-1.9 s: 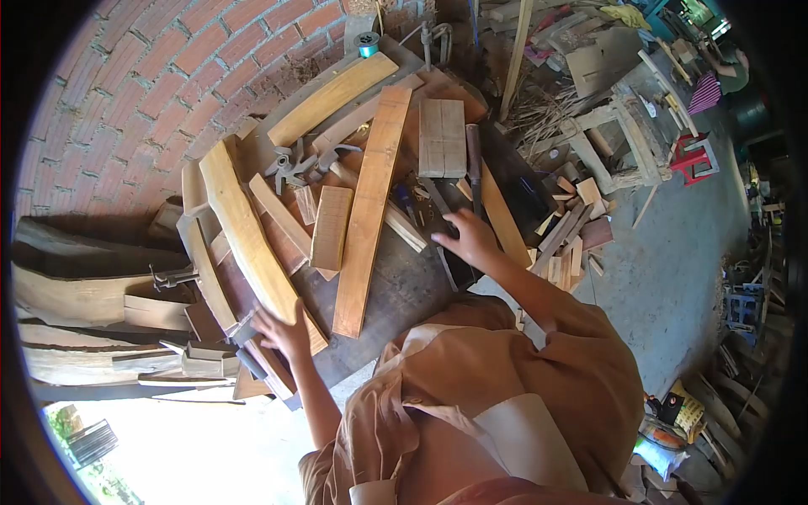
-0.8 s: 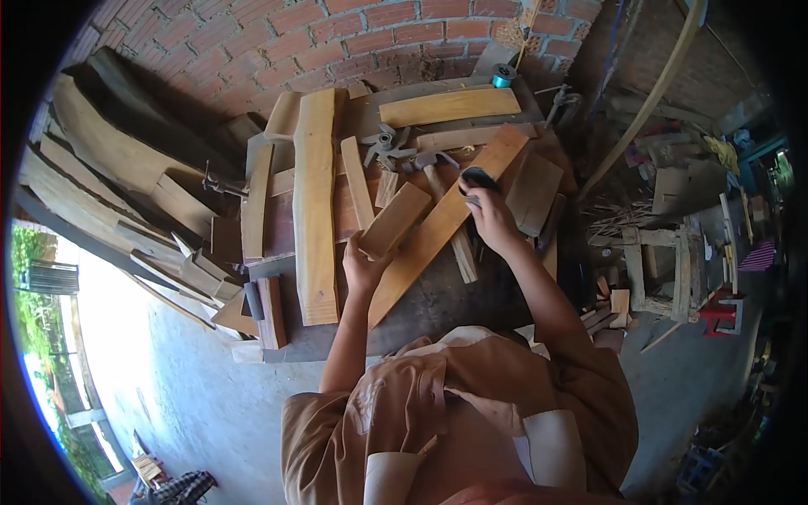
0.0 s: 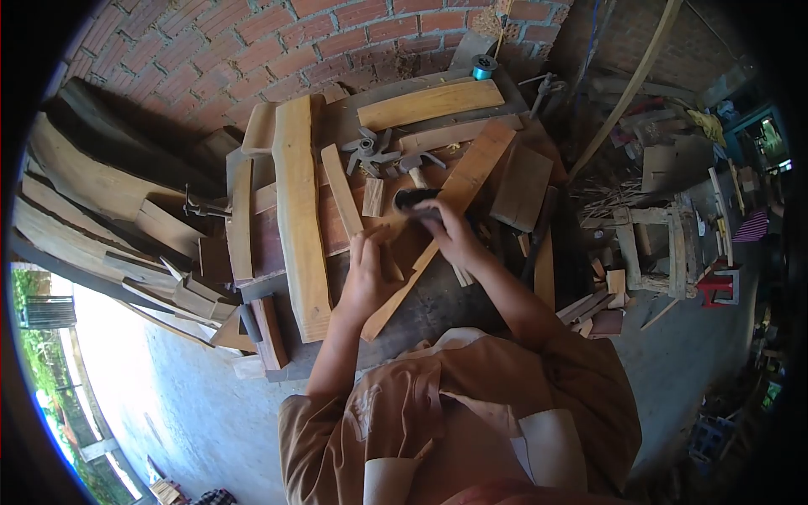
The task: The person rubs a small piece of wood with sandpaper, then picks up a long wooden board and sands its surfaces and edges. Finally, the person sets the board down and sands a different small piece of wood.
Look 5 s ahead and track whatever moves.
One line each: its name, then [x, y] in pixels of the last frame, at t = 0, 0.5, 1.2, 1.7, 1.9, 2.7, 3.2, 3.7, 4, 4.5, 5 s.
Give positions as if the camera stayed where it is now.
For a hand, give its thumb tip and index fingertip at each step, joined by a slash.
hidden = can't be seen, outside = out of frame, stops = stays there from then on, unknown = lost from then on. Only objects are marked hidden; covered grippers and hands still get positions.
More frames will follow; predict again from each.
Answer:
small rectangular wood block: [407, 235] [408, 231] [406, 231] [407, 244] [417, 236] [420, 236] [408, 247] [415, 242] [424, 259] [431, 252] [418, 240]
dark curled sandpaper: [418, 202] [433, 181] [429, 182] [407, 207] [437, 186] [403, 245] [410, 226] [434, 196] [418, 212] [448, 199] [448, 192]
left hand: [402, 268]/[392, 231] [399, 264]/[388, 228] [399, 267]/[381, 225] [401, 270]/[402, 236] [408, 274]/[412, 235] [423, 269]/[395, 240] [416, 271]/[389, 241] [412, 276]/[388, 239] [418, 291]/[406, 246] [418, 293]/[409, 248] [409, 271]/[392, 232]
right hand: [424, 219]/[419, 206] [430, 201]/[424, 194] [433, 202]/[429, 196] [422, 223]/[422, 213] [445, 200]/[444, 192] [422, 261]/[418, 250] [426, 245]/[422, 233] [442, 212]/[441, 204] [434, 229]/[432, 221] [453, 220]/[453, 214] [453, 209]/[454, 201]

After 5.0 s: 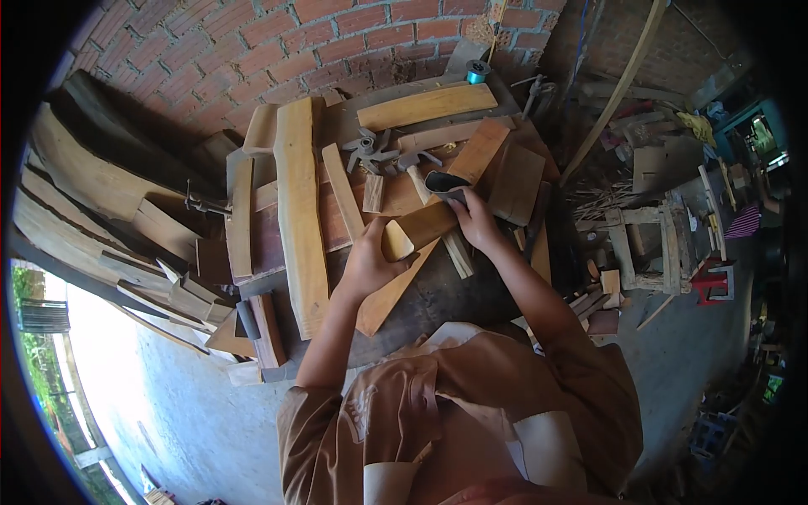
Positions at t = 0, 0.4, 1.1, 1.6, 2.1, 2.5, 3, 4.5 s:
small rectangular wood block: [419, 229] [430, 206] [434, 215] [433, 204] [424, 213] [425, 216] [419, 219] [433, 222]
dark curled sandpaper: [447, 184] [448, 162] [465, 179] [472, 183] [464, 185] [466, 186] [440, 194] [450, 171]
left hand: [412, 257]/[395, 219] [418, 231]/[419, 192] [419, 242]/[426, 207] [420, 230]/[411, 185] [431, 239]/[399, 193] [421, 250]/[396, 218] [423, 246]/[401, 206] [426, 263]/[415, 210]
right hand: [452, 200]/[453, 193] [449, 184]/[445, 176] [471, 193]/[471, 189] [468, 198]/[469, 192] [455, 203]/[450, 198] [462, 200]/[456, 193] [445, 218]/[437, 209] [456, 184]/[449, 181]

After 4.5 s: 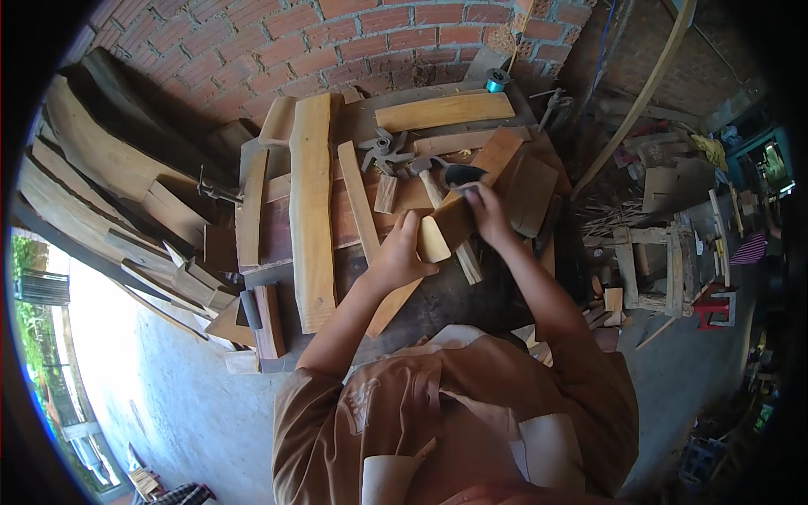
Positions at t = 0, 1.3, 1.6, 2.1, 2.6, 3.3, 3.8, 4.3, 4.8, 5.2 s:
small rectangular wood block: [444, 227] [435, 233] [441, 220] [434, 217] [434, 207] [452, 211] [442, 220] [445, 217] [439, 227] [444, 218]
dark curled sandpaper: [465, 178] [457, 209] [484, 192] [484, 200] [481, 188] [437, 225] [466, 197] [478, 180] [455, 195] [480, 188]
left hand: [434, 267]/[427, 214] [433, 261]/[427, 214] [434, 261]/[411, 199] [421, 222]/[370, 192] [429, 244]/[377, 174] [428, 254]/[426, 209] [429, 254]/[424, 205] [432, 261]/[421, 212] [431, 256]/[423, 213] [424, 259]/[422, 209]
right hand: [470, 191]/[462, 188] [463, 232]/[456, 220] [479, 210]/[475, 200] [477, 222]/[473, 206] [470, 212]/[465, 193] [448, 250]/[441, 248] [472, 218]/[468, 217] [478, 196]/[473, 194] [458, 222]/[455, 221] [482, 195]/[479, 197]

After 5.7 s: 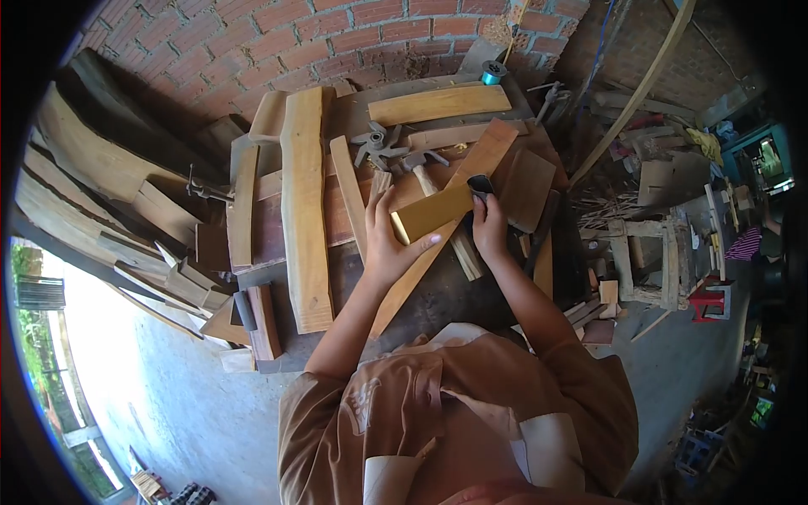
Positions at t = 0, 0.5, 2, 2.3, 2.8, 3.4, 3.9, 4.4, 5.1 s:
small rectangular wood block: [432, 213] [452, 214] [470, 233] [465, 239] [466, 217] [457, 225] [436, 215] [442, 212] [444, 216]
dark curled sandpaper: [480, 187] [442, 218] [470, 215] [471, 211] [464, 227] [490, 185] [471, 180] [436, 195] [481, 172]
left hand: [439, 239]/[390, 188] [449, 243]/[389, 180] [468, 247]/[453, 197] [465, 254]/[452, 201] [453, 252]/[426, 194] [450, 252]/[420, 199] [434, 230]/[364, 180] [438, 229]/[372, 178] [435, 244]/[419, 207]
right hand: [477, 198]/[479, 203] [450, 237]/[450, 234] [482, 234]/[479, 236] [482, 233]/[478, 235] [469, 246]/[474, 251] [488, 201]/[486, 196] [466, 202]/[468, 198] [433, 222]/[431, 208] [480, 187]/[477, 185]

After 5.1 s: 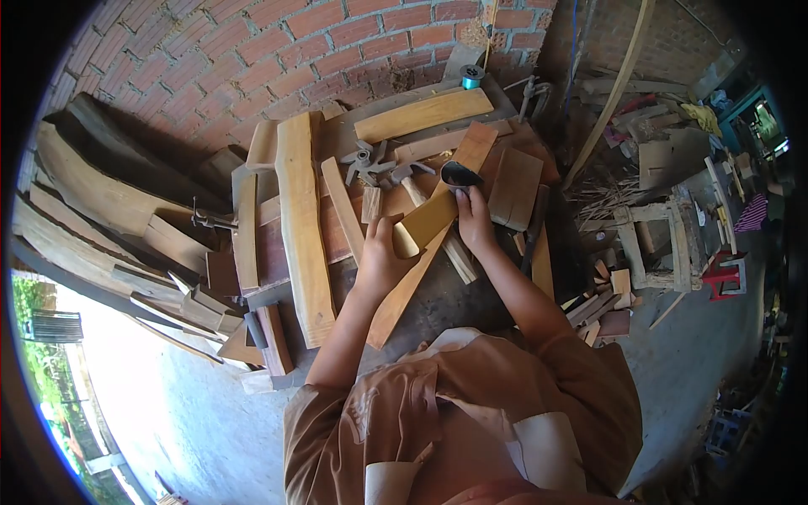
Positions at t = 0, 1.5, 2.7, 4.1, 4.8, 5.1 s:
small rectangular wood block: [424, 223] [426, 243] [415, 235] [424, 232] [416, 236] [427, 229]
dark curled sandpaper: [461, 177] [441, 213] [427, 209] [455, 195] [439, 202] [473, 195]
left hand: [420, 252]/[399, 218] [419, 259]/[416, 224] [409, 255]/[397, 219] [420, 257]/[408, 221] [407, 262]/[395, 227] [411, 265]/[402, 226]
right hand: [461, 191]/[459, 189] [454, 231]/[454, 229] [438, 224]/[437, 226] [450, 217]/[447, 205] [444, 224]/[450, 226] [466, 210]/[468, 207]

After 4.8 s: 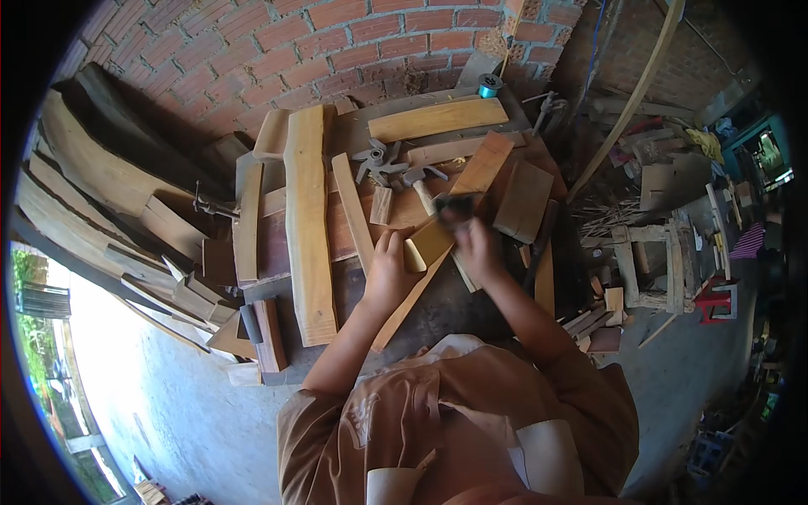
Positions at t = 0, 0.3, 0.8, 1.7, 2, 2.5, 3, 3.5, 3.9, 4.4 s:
dark curled sandpaper: [454, 208] [488, 204] [455, 218] [464, 201] [467, 182] [454, 186] [458, 187] [453, 193] [468, 183] [463, 191]
left hand: [419, 267]/[410, 231] [422, 270]/[418, 230] [425, 270]/[420, 231] [431, 263]/[439, 224] [428, 260]/[434, 222] [421, 257]/[428, 222] [424, 258]/[428, 223] [428, 259]/[434, 225] [422, 262]/[431, 230] [412, 258]/[418, 228]
right hand: [458, 231]/[464, 233] [480, 219]/[482, 216] [453, 240]/[456, 241] [466, 224]/[467, 223] [469, 198]/[468, 201] [456, 208]/[461, 213] [459, 208]/[462, 214] [458, 217]/[460, 221] [466, 199]/[469, 202] [466, 212]/[467, 213]

